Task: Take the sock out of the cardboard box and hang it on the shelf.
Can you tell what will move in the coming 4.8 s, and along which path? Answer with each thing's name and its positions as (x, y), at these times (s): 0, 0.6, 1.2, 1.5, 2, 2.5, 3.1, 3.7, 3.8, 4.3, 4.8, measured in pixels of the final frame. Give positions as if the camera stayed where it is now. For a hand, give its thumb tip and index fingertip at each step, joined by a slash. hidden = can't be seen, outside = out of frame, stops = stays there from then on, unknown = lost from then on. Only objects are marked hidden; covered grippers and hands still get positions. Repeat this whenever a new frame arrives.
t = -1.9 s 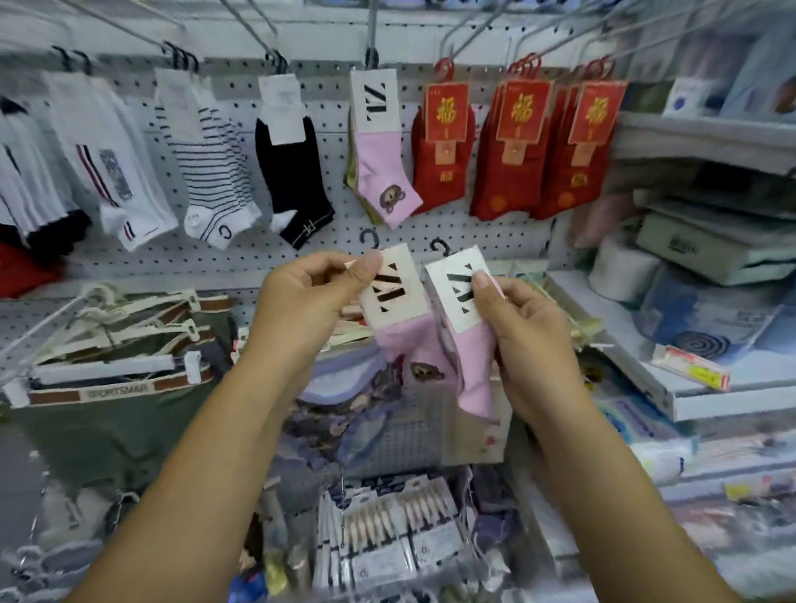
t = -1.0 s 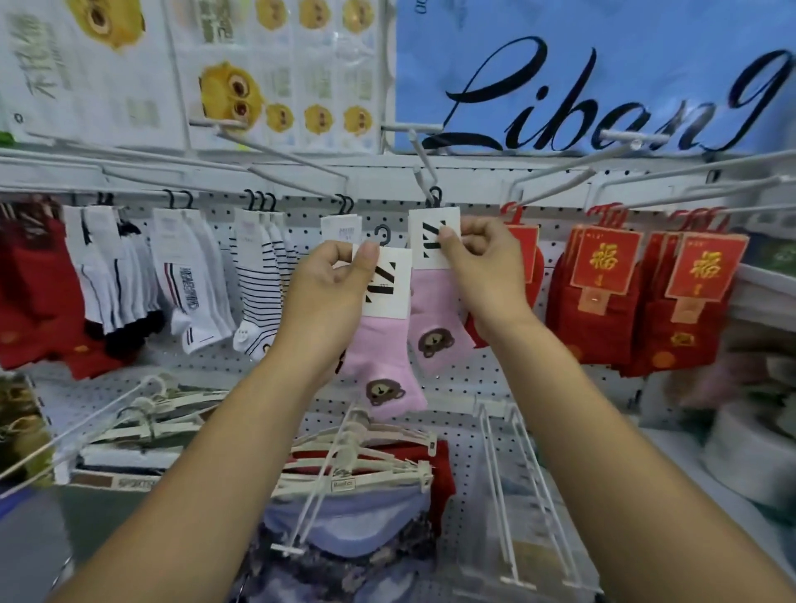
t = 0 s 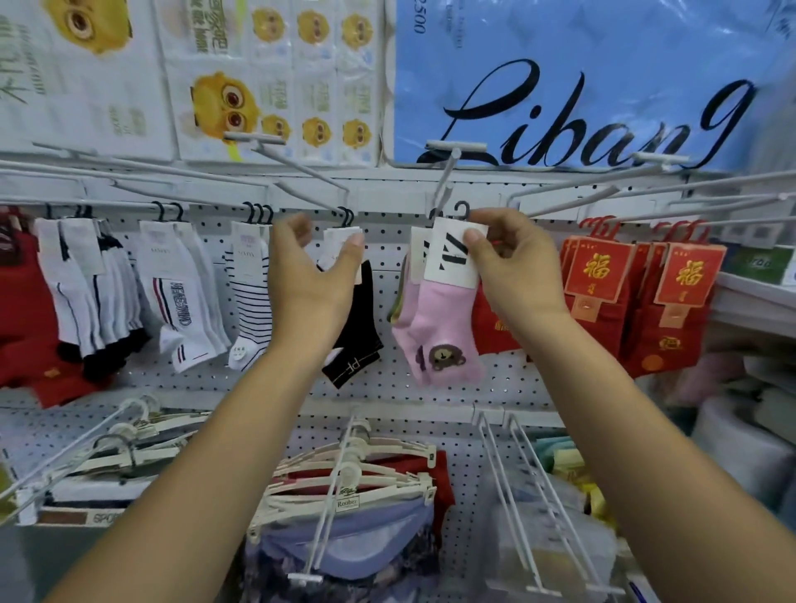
left hand: (359, 232)/(319, 221) (351, 230)/(332, 197) (498, 491)/(494, 439) outside unknown
right hand: (470, 230)/(468, 214) (443, 238)/(451, 214) (620, 493)/(634, 446) outside unknown

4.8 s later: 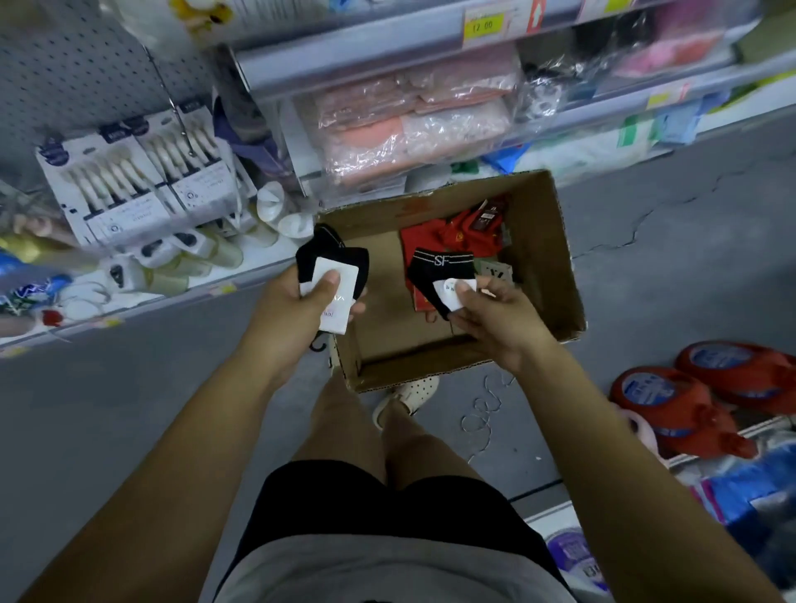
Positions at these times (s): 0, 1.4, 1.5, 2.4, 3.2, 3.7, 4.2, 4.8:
black sock with white label: (332, 271) outside outside hidden hidden hidden hidden hidden
black sock with white label: (442, 276) outside outside hidden hidden hidden hidden hidden
left hand: (334, 273)/(346, 268) outside outside unknown
right hand: (458, 287)/(456, 287) outside outside unknown

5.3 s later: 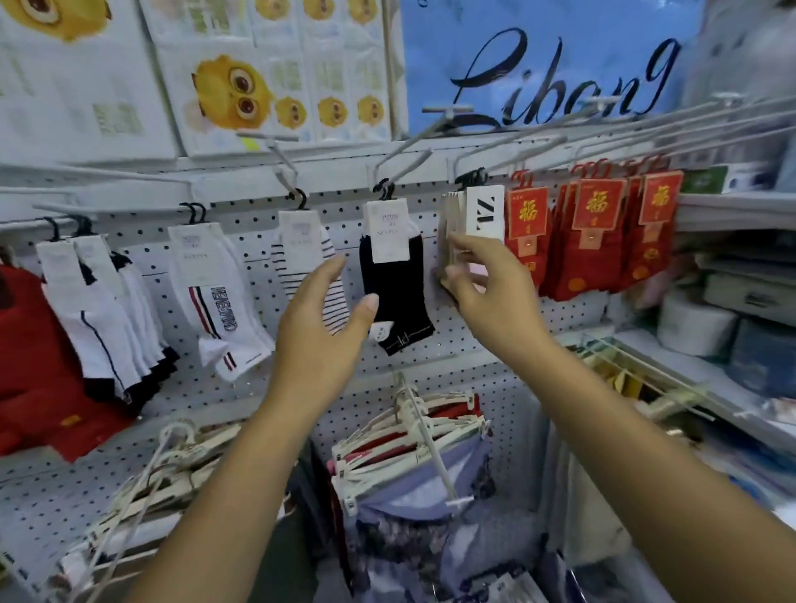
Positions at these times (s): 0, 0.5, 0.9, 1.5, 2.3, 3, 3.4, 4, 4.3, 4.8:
left hand: (373, 294)/(344, 249) (784, 585)/(736, 510) outside outside outside outside outside outside outside outside
right hand: (455, 267)/(451, 234) outside outside outside outside outside outside outside outside outside

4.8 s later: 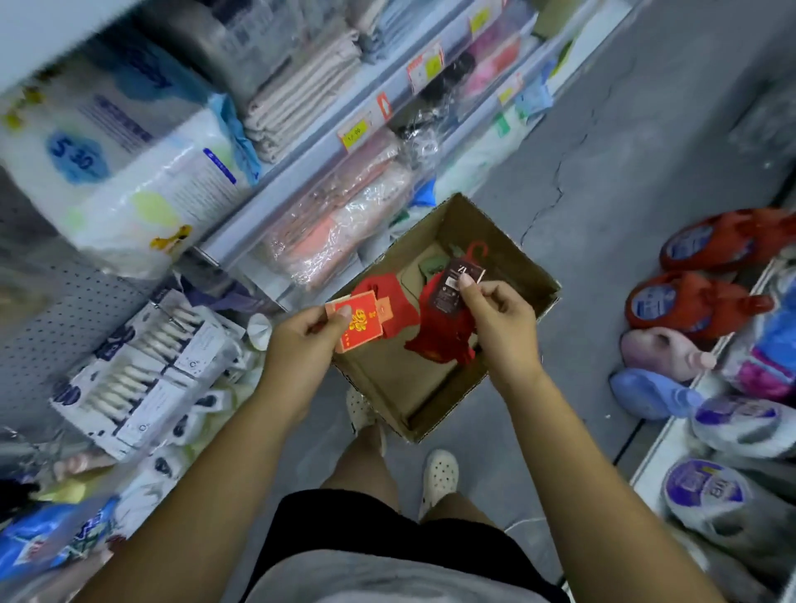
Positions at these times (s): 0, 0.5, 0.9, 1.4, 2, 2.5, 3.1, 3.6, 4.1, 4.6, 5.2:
red sock with red and gold label: (373, 313) (361, 514) outside hidden hidden hidden hidden hidden hidden hidden hidden
red sock with dark label: (448, 311) (435, 472) outside outside hidden hidden hidden hidden hidden hidden hidden
left hand: (348, 309)/(357, 315) (320, 476)/(335, 458) outside unknown
right hand: (465, 276)/(464, 302) (400, 440)/(426, 464) outside unknown

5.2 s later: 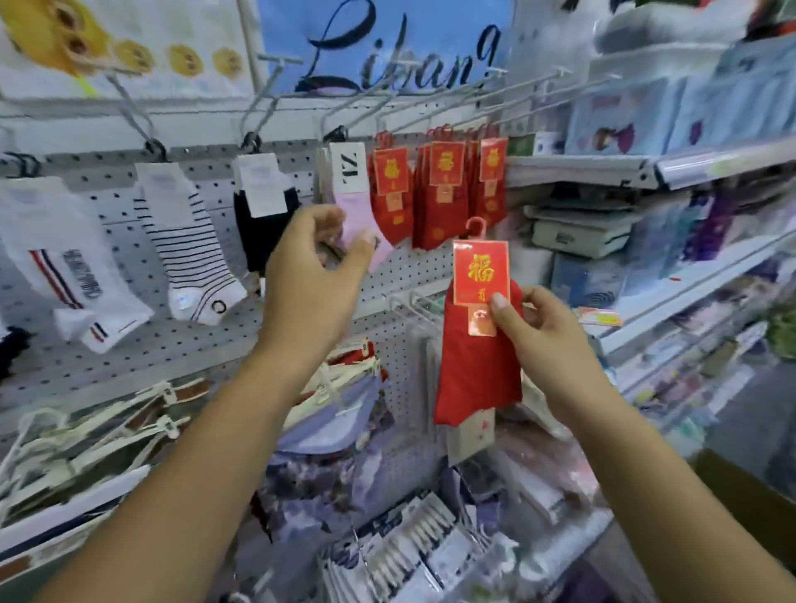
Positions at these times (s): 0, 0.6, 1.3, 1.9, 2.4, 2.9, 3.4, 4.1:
red sock with red and gold label: (479, 329) (500, 254) (493, 218) (454, 200) stops
left hand: (370, 228)/(348, 213) (436, 158)/(407, 131) (459, 139)/(445, 110) (455, 147)/(435, 114) (500, 234)/(487, 209) (634, 489)/(618, 460) (668, 518)/(647, 498) (651, 497)/(632, 488)
right hand: (493, 294)/(489, 299) (519, 223)/(514, 229) (512, 183)/(510, 184) (476, 170)/(475, 169) (524, 231)/(525, 222) (728, 526)/(730, 510) (779, 568)/(776, 559) (740, 547)/(739, 539)

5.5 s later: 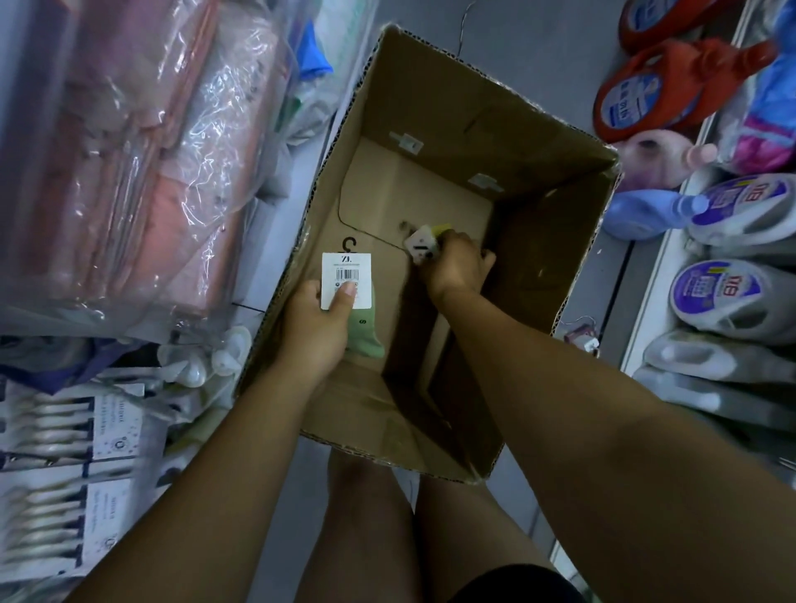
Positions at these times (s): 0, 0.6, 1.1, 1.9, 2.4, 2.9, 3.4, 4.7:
green bear sock: (353, 305) (399, 371) hidden hidden hidden hidden hidden hidden
yellow bear sock: (427, 244) (485, 295) outside hidden hidden hidden hidden hidden
left hand: (348, 281)/(346, 286) (408, 296)/(389, 311) unknown
right hand: (429, 252)/(441, 241) (497, 277)/(502, 248) unknown

